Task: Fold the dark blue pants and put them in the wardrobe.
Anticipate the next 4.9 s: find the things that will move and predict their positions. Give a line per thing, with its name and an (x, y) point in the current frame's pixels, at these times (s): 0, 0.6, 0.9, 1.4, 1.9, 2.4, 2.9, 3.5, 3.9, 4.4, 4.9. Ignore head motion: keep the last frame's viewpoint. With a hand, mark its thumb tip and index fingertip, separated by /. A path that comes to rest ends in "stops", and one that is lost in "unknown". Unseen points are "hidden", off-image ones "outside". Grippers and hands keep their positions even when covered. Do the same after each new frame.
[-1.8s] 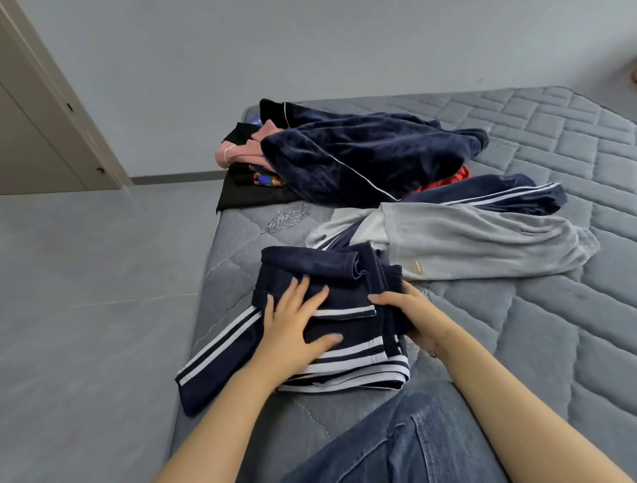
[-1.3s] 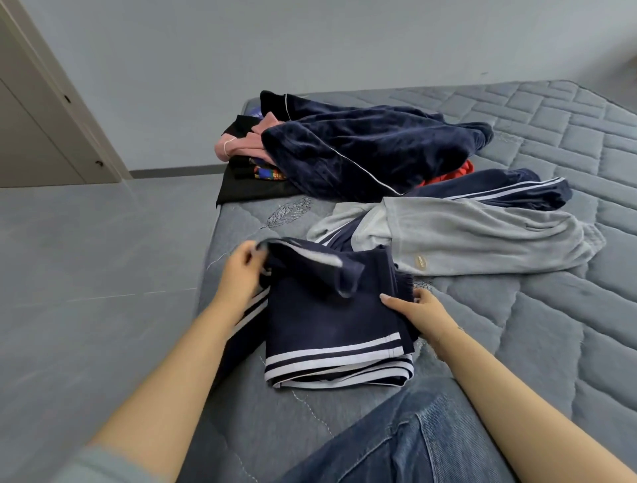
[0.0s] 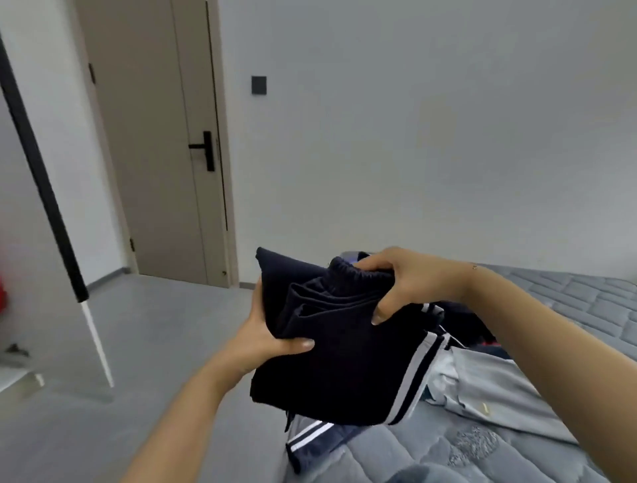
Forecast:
navy cotton pants with white stripes: (343, 349) (70, 324) outside outside outside outside outside outside outside outside outside
left hand: (316, 349)/(283, 270) (8, 246)/(1, 235) outside outside outside outside outside outside outside outside outside
right hand: (374, 319)/(344, 292) (70, 212)/(70, 186) outside outside outside outside outside outside outside outside outside

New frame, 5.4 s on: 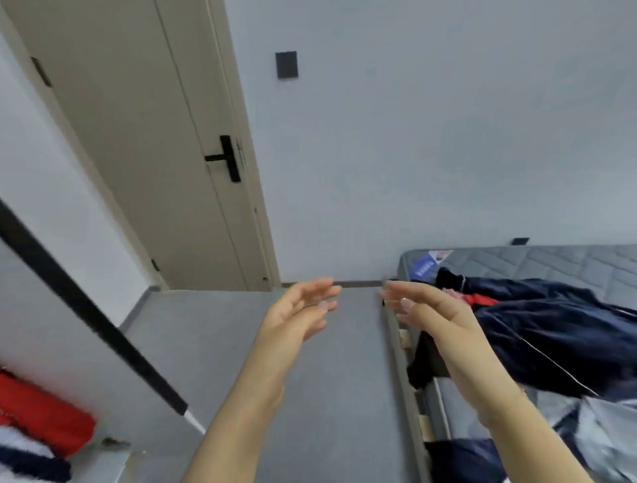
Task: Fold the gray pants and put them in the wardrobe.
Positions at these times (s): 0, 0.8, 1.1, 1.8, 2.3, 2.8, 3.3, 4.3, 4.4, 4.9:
shiny navy track pants with white stripes: (478, 461) (478, 461) (478, 461) (515, 457) (506, 461) outside outside outside outside outside
light gray pants: (607, 438) (607, 438) (607, 438) outside outside outside stops
left hand: (324, 307)/(333, 287) (577, 424)/(589, 423) (581, 434)/(581, 427) (578, 407)/(582, 412) (601, 432)/(618, 437) (564, 439)/(557, 433) (586, 461)/(570, 448) outside outside outside
right hand: (405, 312)/(387, 290) outside (612, 478)/(614, 464) (627, 448)/(620, 437) outside outside outside outside outside outside

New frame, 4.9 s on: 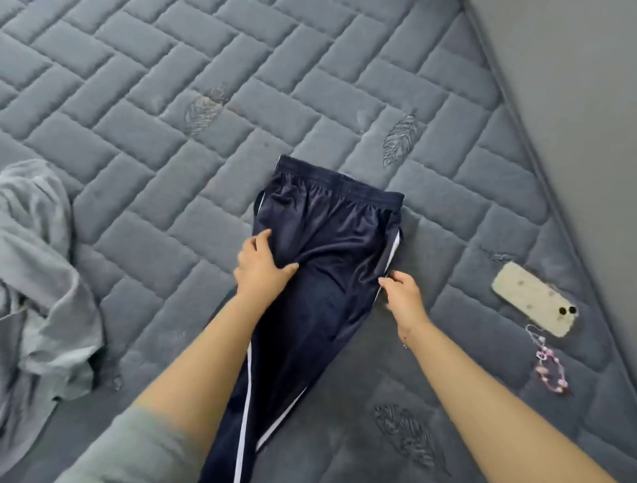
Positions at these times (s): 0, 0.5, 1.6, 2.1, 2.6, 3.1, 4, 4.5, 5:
shiny navy track pants with white stripes: (304, 304) (266, 342) (195, 330) (142, 370) (134, 383) (118, 414) (147, 407) (172, 372) (212, 347)
left hand: (296, 264)/(266, 229) (238, 389)/(234, 379) outside/(97, 461) outside outside outside outside outside (317, 363)/(307, 350)
right hand: (380, 278)/(380, 272) (272, 297)/(276, 292) (177, 406)/(169, 393) (189, 482)/(189, 442) (216, 480)/(245, 465) (212, 472)/(204, 468) outside (309, 443)/(315, 419) (353, 264)/(360, 268)

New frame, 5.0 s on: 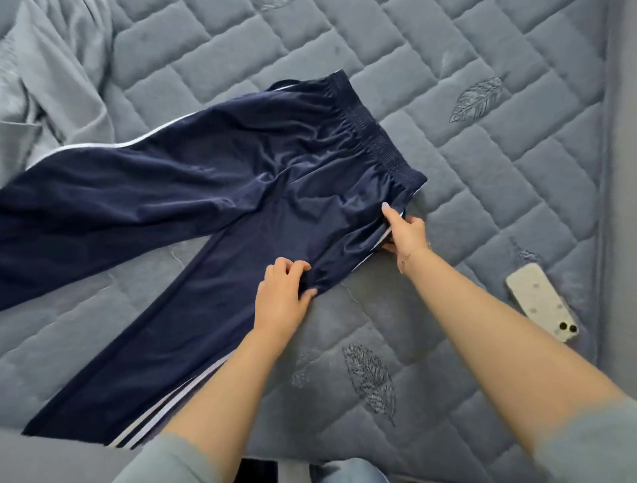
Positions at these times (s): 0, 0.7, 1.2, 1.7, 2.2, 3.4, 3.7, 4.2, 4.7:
shiny navy track pants with white stripes: (219, 229) (240, 218) (247, 215) (240, 218) (247, 269) (267, 293) (252, 316) (198, 346) (215, 337)
left hand: (312, 285)/(307, 270) (314, 322)/(339, 295) (218, 156)/(221, 143) (158, 163)/(143, 158) (219, 296)/(200, 293) (117, 307)/(85, 311) (97, 303)/(77, 328) outside outside/(19, 475)
right hand: (382, 206)/(386, 214) (389, 204)/(395, 175) (330, 137)/(323, 132) (309, 115)/(301, 100) (408, 189)/(393, 172) (269, 343)/(257, 329) (168, 391)/(175, 363) (179, 410)/(173, 395) (197, 385)/(209, 390)

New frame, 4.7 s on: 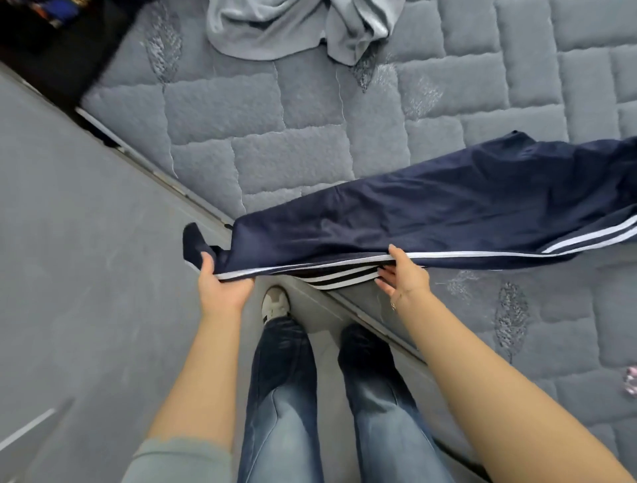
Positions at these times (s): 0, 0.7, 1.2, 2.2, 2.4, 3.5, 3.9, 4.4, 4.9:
shiny navy track pants with white stripes: (423, 214) (433, 221) (434, 220) (416, 232) (414, 220) (405, 220) (365, 186) (375, 190) (383, 185)
left hand: (211, 244)/(227, 241) (286, 271)/(300, 270) (252, 284)/(262, 266) (197, 301)/(199, 304) (166, 275)/(172, 278) (89, 112)/(116, 94) (52, 87)/(88, 95) (198, 188)/(199, 190) (301, 209)/(309, 210)
right hand: (388, 246)/(388, 257) (390, 273)/(393, 273) (420, 260)/(411, 249) (417, 266)/(421, 270) (438, 232)/(439, 235) (425, 257)/(431, 255) (335, 244)/(327, 242) (403, 243)/(399, 241) (566, 208)/(544, 210)

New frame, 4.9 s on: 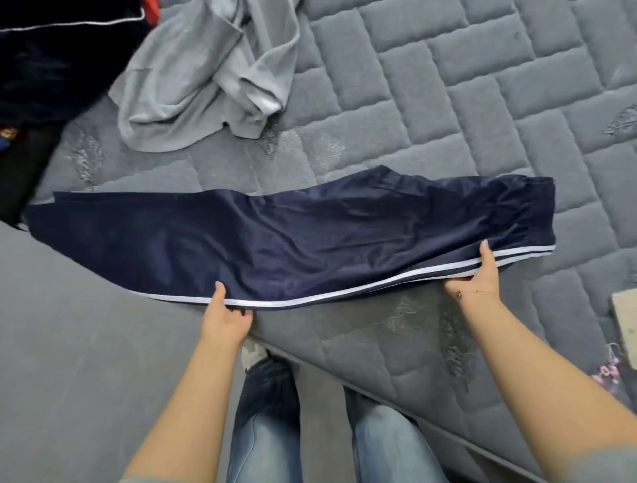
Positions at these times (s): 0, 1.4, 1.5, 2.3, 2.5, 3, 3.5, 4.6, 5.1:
shiny navy track pants with white stripes: (304, 239) (411, 253) (416, 251) (361, 245) (329, 244) (269, 245) (213, 253) stops
left hand: (226, 279)/(237, 276) (435, 206)/(422, 182) (458, 196)/(450, 161) (392, 211)/(415, 226) (383, 210)/(379, 225) (220, 213)/(219, 207) (100, 229)/(91, 219) (125, 245)/(134, 255) (103, 281)/(55, 278)
right hand: (472, 234)/(460, 236) (585, 280)/(562, 276) (596, 274)/(573, 269) (446, 281)/(459, 262) (423, 280)/(415, 252) (375, 249)/(385, 215) (269, 263)/(277, 217) (303, 285)/(333, 258) (307, 268)/(313, 265)

